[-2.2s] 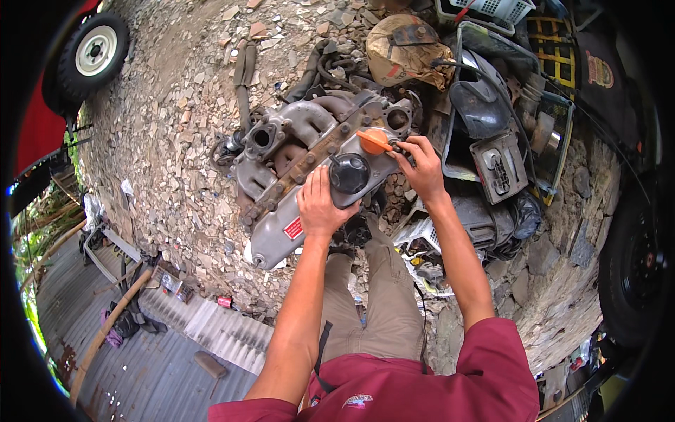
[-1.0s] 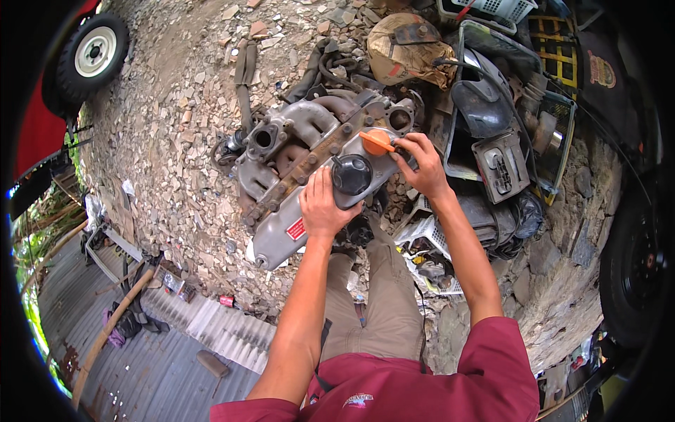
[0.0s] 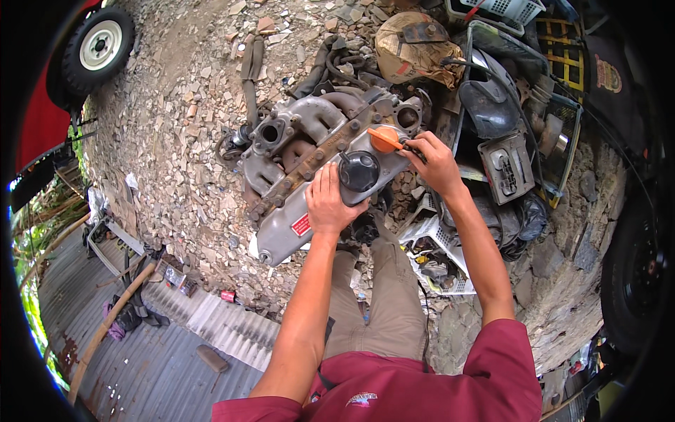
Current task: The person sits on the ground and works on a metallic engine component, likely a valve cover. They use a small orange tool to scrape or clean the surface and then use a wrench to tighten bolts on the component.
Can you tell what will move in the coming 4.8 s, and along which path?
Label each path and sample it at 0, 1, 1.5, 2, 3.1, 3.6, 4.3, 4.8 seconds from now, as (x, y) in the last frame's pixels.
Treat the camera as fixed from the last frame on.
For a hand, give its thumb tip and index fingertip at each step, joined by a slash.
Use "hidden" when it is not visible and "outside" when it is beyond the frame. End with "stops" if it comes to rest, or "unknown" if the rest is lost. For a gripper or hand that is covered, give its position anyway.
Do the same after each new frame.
right hand: (406, 156)/(410, 143) (404, 156)/(408, 139) (406, 152)/(409, 140) (405, 155)/(406, 143) (410, 152)/(408, 140) (407, 153)/(409, 137) (405, 182)/(409, 167) (351, 269)/(351, 259)

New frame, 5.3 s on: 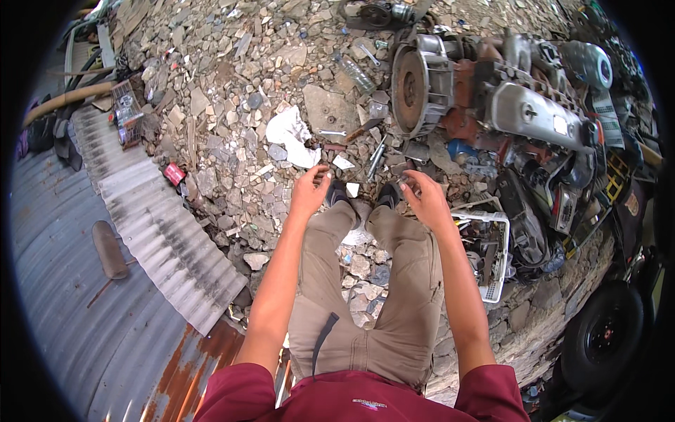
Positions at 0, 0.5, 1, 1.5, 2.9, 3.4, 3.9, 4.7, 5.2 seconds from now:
round dark sealing washer: hidden (331, 120) (330, 117) (334, 99) hidden hidden hidden (533, 84) (533, 87)
left hand: (329, 176)/(328, 168) (330, 141)/(324, 137) (334, 118)/(328, 113) (331, 97)/(334, 95) (529, 118)/(535, 72) (515, 106)/(518, 64) (507, 116)/(510, 65) (532, 80)/(531, 70) (533, 81)/(539, 75)
right hand: (405, 186)/(407, 172) (355, 143)/(357, 136) (344, 115)/(347, 113) (363, 92)/(365, 94) (538, 96)/(550, 84) (531, 89)/(542, 80) (523, 93)/(537, 79) (535, 100)/(540, 84) (533, 100)/(538, 86)

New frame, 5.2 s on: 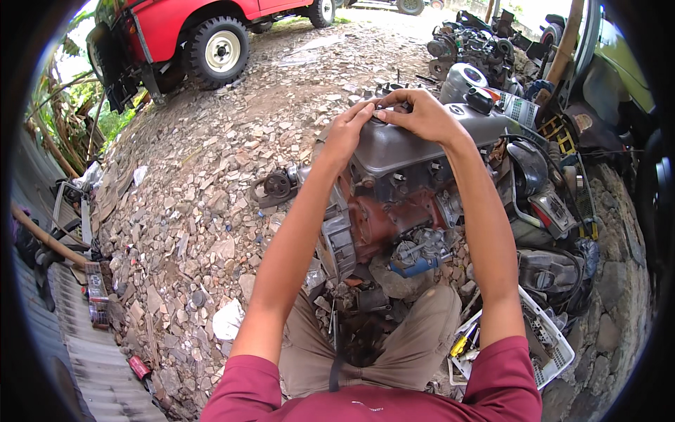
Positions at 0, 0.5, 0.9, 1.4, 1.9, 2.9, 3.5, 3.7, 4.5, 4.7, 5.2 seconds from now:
left hand: (367, 104)/(377, 101) (372, 108)/(377, 104) (381, 114)/(375, 104) (379, 118)/(373, 105) stops
right hand: (379, 116)/(381, 107) (391, 90)/(402, 100) (383, 103)/(380, 95) (383, 105)/(373, 95) (379, 103)/(374, 97) (378, 99)/(376, 94) (378, 100)/(380, 97) (374, 102)/(376, 95) (375, 104)/(380, 104) stops

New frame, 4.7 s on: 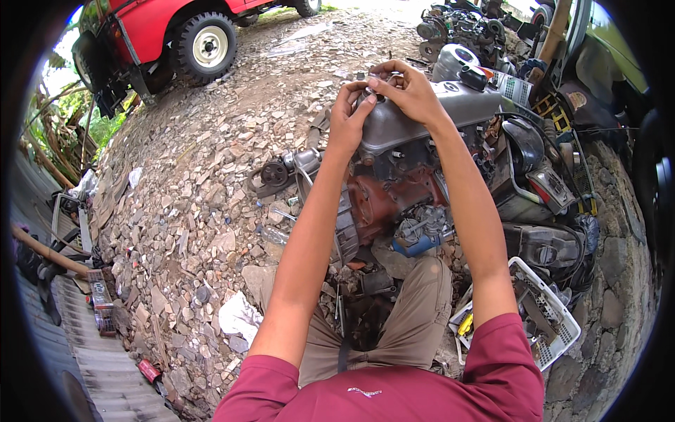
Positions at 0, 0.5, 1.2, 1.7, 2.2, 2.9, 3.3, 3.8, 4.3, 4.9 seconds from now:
left hand: (373, 96)/(368, 84) (373, 97)/(368, 83) (373, 96)/(368, 84) (374, 96)/(368, 85) (373, 96)/(368, 84) (372, 96)/(367, 84) (372, 97)/(367, 84) (350, 94)/(362, 83) stops
right hand: (370, 82)/(375, 80) (369, 82)/(376, 81) (371, 79)/(381, 84) (388, 62)/(380, 80) (389, 61)/(380, 77) (389, 60)/(382, 81) (380, 66)/(376, 74) (367, 87)/(373, 82) stops

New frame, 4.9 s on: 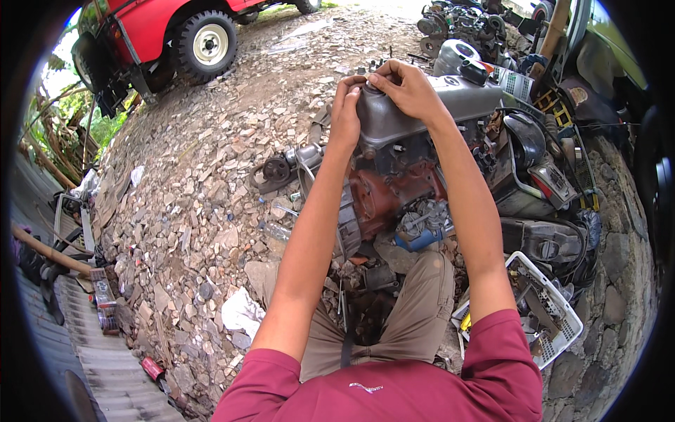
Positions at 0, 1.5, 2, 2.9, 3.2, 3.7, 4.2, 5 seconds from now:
left hand: (355, 89)/(364, 80) (274, 308)/(271, 303) (292, 313)/(289, 308) (298, 304)/(297, 302) (287, 309)/(284, 307) (285, 305)/(285, 303) (276, 304)/(274, 302) (275, 315)/(280, 305)
right hand: (369, 78)/(375, 80) (338, 289)/(338, 283) (338, 309)/(332, 302) (354, 289)/(348, 288) (339, 290)/(339, 285) (319, 298)/(321, 294) (319, 266)/(319, 267) (328, 283)/(319, 278)

